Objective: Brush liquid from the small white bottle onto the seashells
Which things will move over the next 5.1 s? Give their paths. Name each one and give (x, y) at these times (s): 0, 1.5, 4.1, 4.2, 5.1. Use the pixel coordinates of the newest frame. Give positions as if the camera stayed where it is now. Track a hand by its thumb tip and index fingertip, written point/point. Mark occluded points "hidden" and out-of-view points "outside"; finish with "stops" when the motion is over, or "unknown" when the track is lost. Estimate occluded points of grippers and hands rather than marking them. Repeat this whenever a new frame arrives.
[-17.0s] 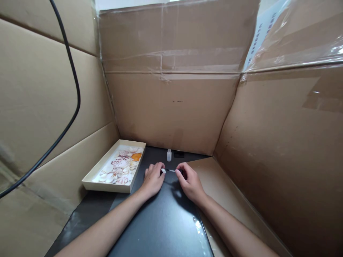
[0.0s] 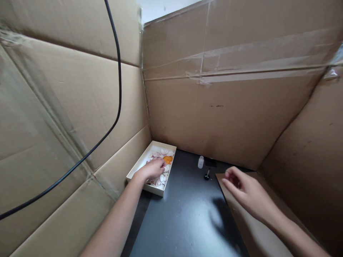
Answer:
left hand: (163, 168)/(163, 172) (165, 171)/(169, 169) (160, 165)/(164, 167) stops
right hand: (223, 179)/(224, 176) (209, 175)/(205, 168) unknown

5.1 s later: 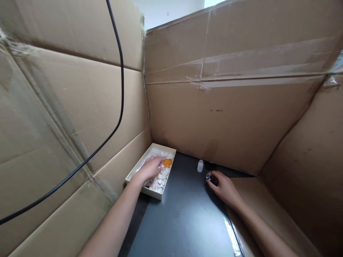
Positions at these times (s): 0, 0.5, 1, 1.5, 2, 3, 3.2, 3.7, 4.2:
black bottle cap with brush: (210, 178) (213, 171) (209, 179) (209, 179) (209, 179) (210, 179) stops
small white seashell: hidden hidden hidden hidden hidden (165, 166) (167, 165) (177, 166) (192, 175)
left hand: (159, 167)/(162, 168) (160, 163)/(160, 167) (154, 165)/(158, 165) (163, 171)/(168, 170) (169, 174)/(170, 170) (162, 169)/(167, 168) (165, 169)/(169, 167) (178, 168)/(180, 168) (198, 174)/(196, 174)
right hand: (209, 180)/(207, 177) (212, 175)/(209, 169) (209, 181)/(205, 177) (209, 182)/(205, 177) (209, 183)/(205, 178) (209, 182)/(207, 178) (210, 182)/(207, 178) (211, 182)/(207, 177) (212, 184)/(206, 181)

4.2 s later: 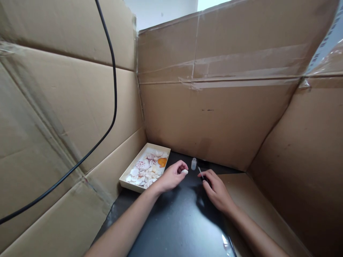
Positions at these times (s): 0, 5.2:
black bottle cap with brush: (203, 177) (192, 174)
left hand: (190, 171)/(188, 171) (197, 178)/(195, 182)
right hand: (204, 181)/(198, 178) (214, 179)/(212, 171)

